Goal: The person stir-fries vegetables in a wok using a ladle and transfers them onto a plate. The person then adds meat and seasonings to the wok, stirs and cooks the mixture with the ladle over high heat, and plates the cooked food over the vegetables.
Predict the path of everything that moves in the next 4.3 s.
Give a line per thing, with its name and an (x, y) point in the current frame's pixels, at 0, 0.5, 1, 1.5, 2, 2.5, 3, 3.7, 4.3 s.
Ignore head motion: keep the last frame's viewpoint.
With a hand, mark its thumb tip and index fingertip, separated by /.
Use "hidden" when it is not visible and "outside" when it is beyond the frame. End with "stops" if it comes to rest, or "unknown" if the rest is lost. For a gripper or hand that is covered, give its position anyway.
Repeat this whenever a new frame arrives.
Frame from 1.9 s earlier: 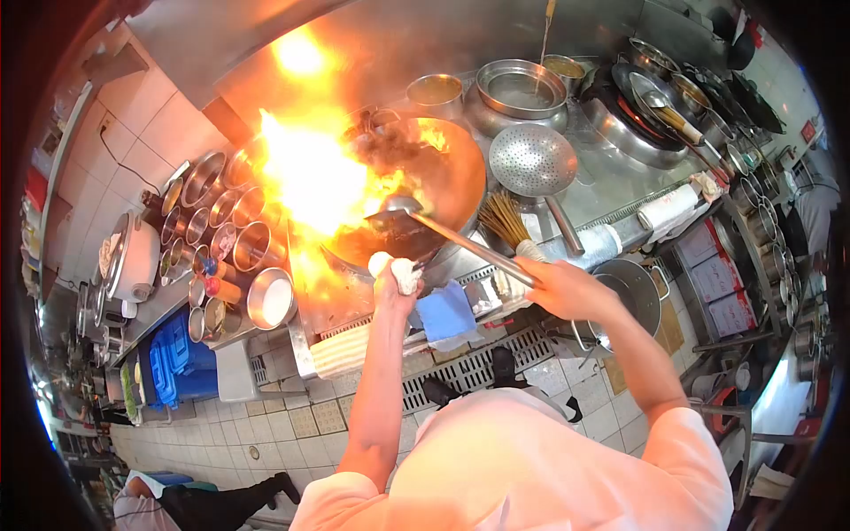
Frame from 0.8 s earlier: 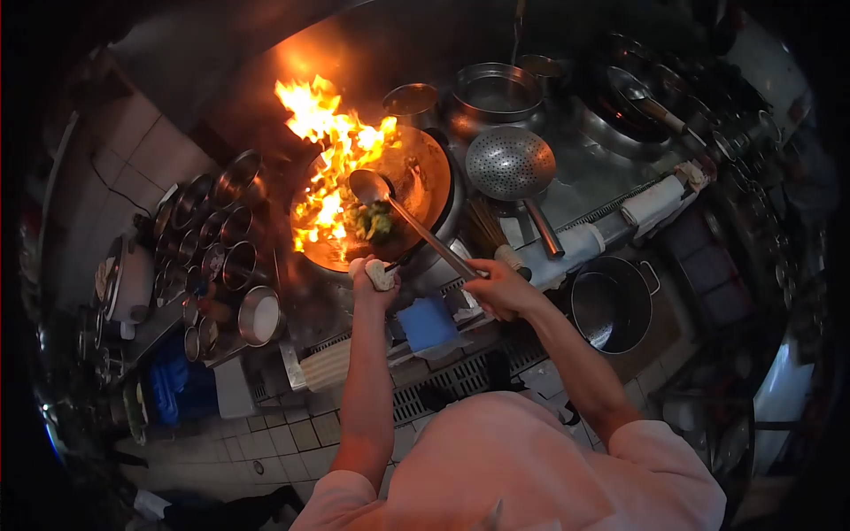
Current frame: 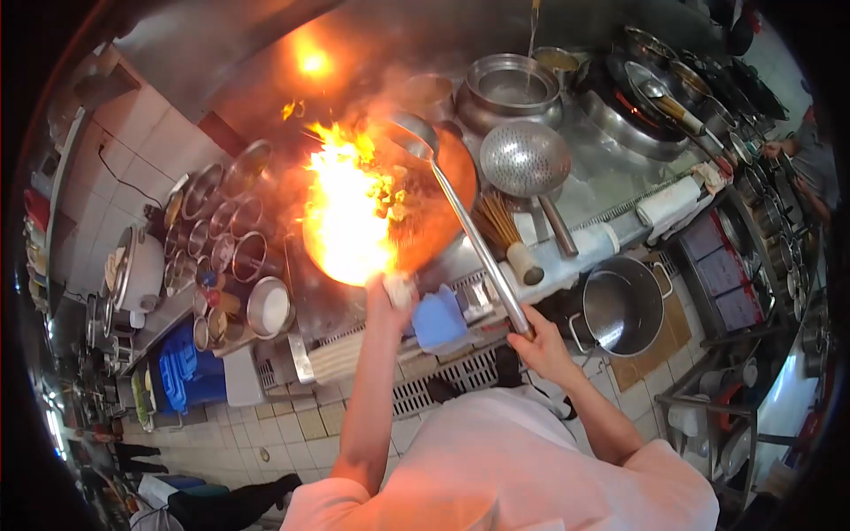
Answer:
black wok: (394, 202) (383, 226) (387, 230) (381, 214) (381, 208) (381, 216) (361, 238) (521, 300) (533, 522)
long steel ladle with wooden grip: (465, 222) (468, 212) (477, 207) (473, 219) (462, 223) (426, 234) (388, 278) (553, 498) outside
small white cloth: (397, 288) (397, 331) (391, 315) (380, 282) (369, 289) (358, 322) (332, 318) (392, 392) (442, 501)
broccoli florets: (392, 199) (371, 176) (378, 188) (384, 201) (378, 187) (368, 195) (370, 203) (631, 303) (588, 487)
left hand: (380, 267)/(397, 263) (389, 301)/(403, 301) (379, 290)/(398, 289) (372, 259)/(390, 262) (365, 267)/(376, 270) (366, 312)/(367, 309) (338, 302)/(339, 302) (411, 400)/(419, 370) (453, 507)/(457, 504)
right hand: (511, 337)/(510, 305) (508, 339)/(507, 305) (511, 334)/(508, 303) (509, 336)/(505, 305) (490, 315)/(485, 284) (457, 283)/(450, 272) (418, 363)/(405, 337) outside outside

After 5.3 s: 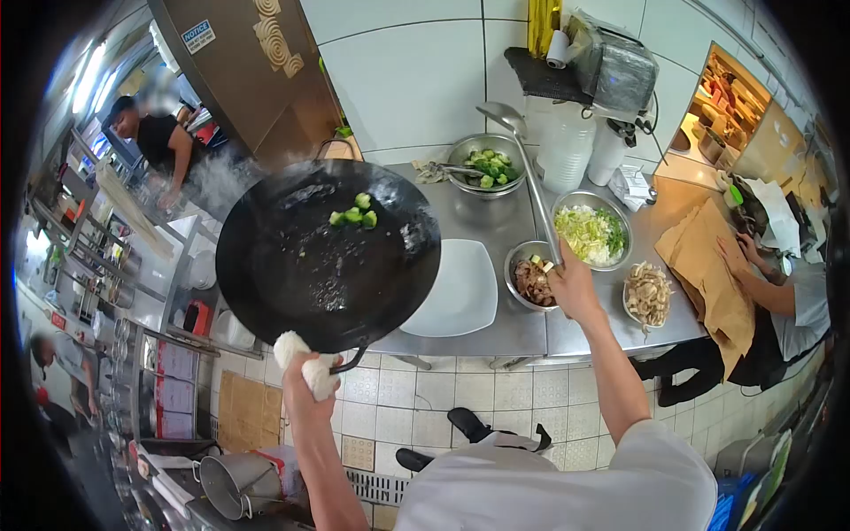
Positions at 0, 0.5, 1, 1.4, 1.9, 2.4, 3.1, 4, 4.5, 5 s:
black wok: (328, 255) (358, 213) (347, 214) (288, 380) outside outside stops
long steel ladle with wooden grip: (534, 192) (463, 204) (542, 164) (363, 333) (254, 475) hidden hidden outside outside outside
small white cloth: (308, 365) (322, 314) (324, 306) (293, 499) outside outside outside outside stops
left hand: (313, 349)/(311, 344) (330, 296)/(327, 295) (325, 285)/(327, 288) (288, 486)/(290, 478) outside outside outside outside outside (407, 497)/(420, 498)
right hand: (555, 270)/(560, 231) (542, 271)/(532, 235) (625, 228)/(606, 199) (461, 424)/(448, 401) (346, 489)/(332, 482) outside unknown

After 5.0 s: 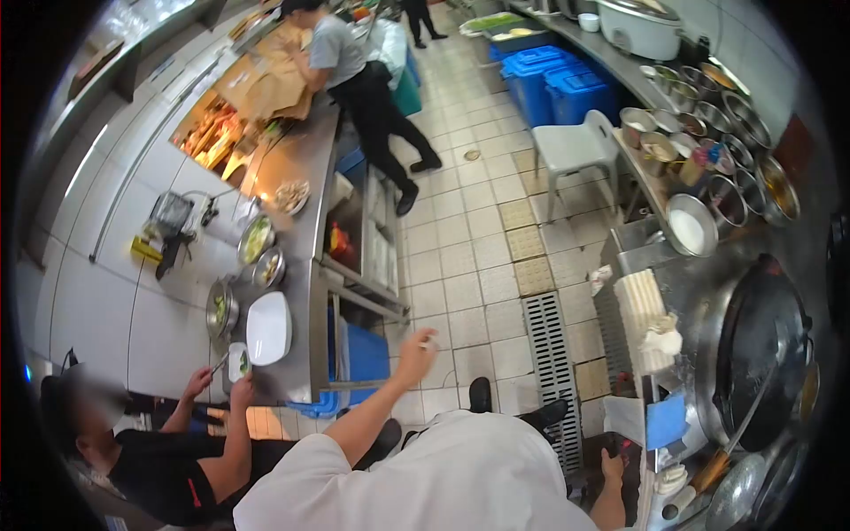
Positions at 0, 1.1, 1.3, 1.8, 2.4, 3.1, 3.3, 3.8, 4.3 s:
long steel ladle with wooden grip: (737, 435) (737, 435) (737, 435) (737, 435) (756, 408) (735, 447) (735, 445) (738, 436) (764, 315)
small steel bowl: (270, 268) (268, 266) (275, 261) (354, 245) (718, 314) (787, 362) (788, 368) (790, 349) (655, 241)
meat pieces with scallion: (271, 268) (272, 267) (277, 264) (350, 247) (691, 297) (755, 369) stops
left hand: (434, 343)/(432, 330) (271, 264)/(269, 264) (273, 258)/(276, 257) (348, 262)/(356, 254) (676, 304)/(678, 297) (773, 363)/(772, 355) (774, 362)/(774, 356) (776, 343)/(768, 343) (620, 250)/(618, 248)
right hand: (601, 447)/(625, 448) (606, 452)/(624, 453) (602, 448)/(615, 451) (598, 448)/(623, 455) (716, 456)/(736, 450) (673, 493)/(692, 491) (673, 488)/(694, 487) (678, 479)/(702, 477) (736, 373)/(744, 355)

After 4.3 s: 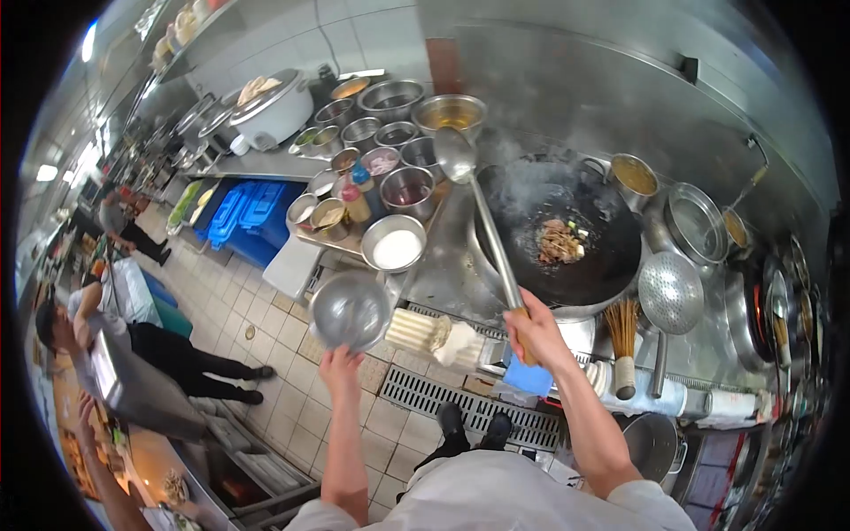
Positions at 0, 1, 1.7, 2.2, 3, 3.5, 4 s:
long steel ladle with wooden grip: (491, 239) (529, 241) (608, 269) (591, 295) (611, 261) (608, 261) (603, 299)
small steel bowl: (352, 312) (429, 217) (544, 213) (557, 202) (226, 492) hidden hidden
left hand: (344, 340)/(344, 339) (416, 233)/(415, 241) (532, 219)/(530, 226) (547, 221)/(537, 224) (237, 500)/(242, 505) (225, 524)/(220, 522) (350, 396)/(349, 390)
right hand: (507, 312)/(504, 287) (571, 312)/(566, 301) (621, 400)/(637, 357) (593, 401)/(610, 368) (604, 344)/(609, 331) (585, 343)/(597, 318) (588, 379)/(604, 353)

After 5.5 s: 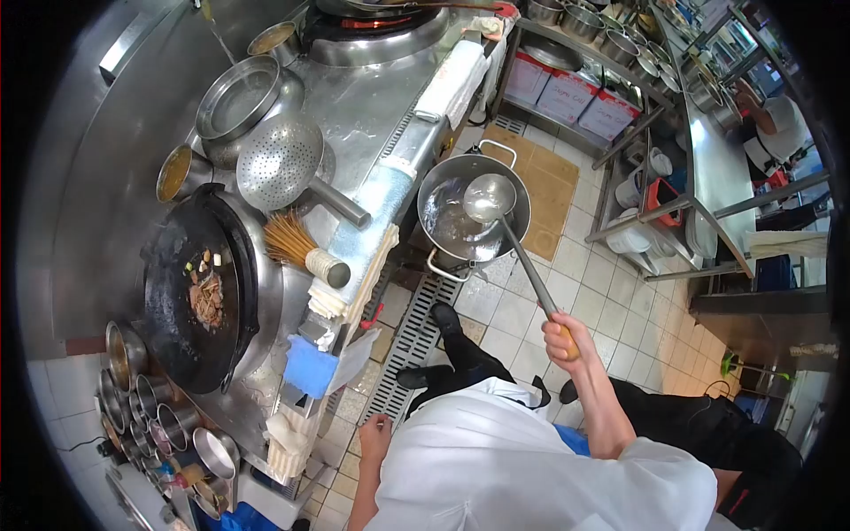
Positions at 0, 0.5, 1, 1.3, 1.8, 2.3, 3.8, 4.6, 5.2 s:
long steel ladle with wooden grip: (522, 259) (400, 231) (209, 329) (207, 279) (252, 231) (506, 231) (160, 440) (171, 396) (157, 412)
left hand: (388, 417)/(386, 414) (397, 335)/(384, 317) (384, 300)/(374, 291) (377, 295)/(367, 289) (379, 300)/(370, 292) (379, 300)/(375, 297) (368, 495)/(387, 501) (373, 478)/(387, 483) (373, 479)/(384, 479)
right hand: (555, 312)/(546, 303) (525, 332)/(482, 304) (254, 341)/(264, 334) (257, 312)/(242, 290) (338, 294)/(318, 253) (569, 353)/(575, 348) (181, 451)/(176, 433) (218, 430)/(209, 406) (208, 448)/(190, 415)

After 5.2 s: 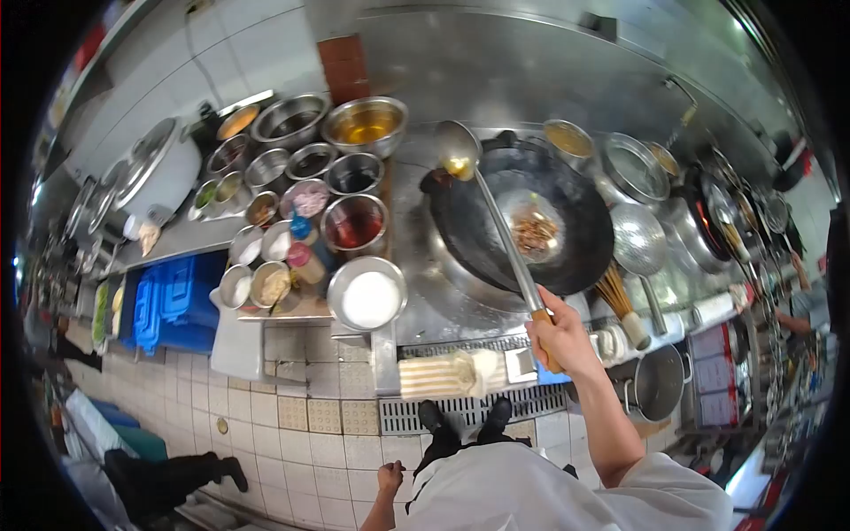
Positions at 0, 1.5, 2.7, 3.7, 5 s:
long steel ladle with wooden grip: (502, 232) (421, 190) (585, 289) (593, 281) (604, 291)
squeeze bottle with pink cap: (307, 264) (307, 264) (288, 268) (465, 279) (466, 251)
left hand: (399, 458)/(404, 467) (344, 380)/(337, 377) (311, 261)/(281, 258) (459, 302)/(441, 262) (456, 267)/(460, 230)
right hand: (530, 323)/(531, 282) (464, 266)/(453, 245) (607, 372)/(606, 343) (607, 345)/(603, 320) (602, 379)/(606, 351)

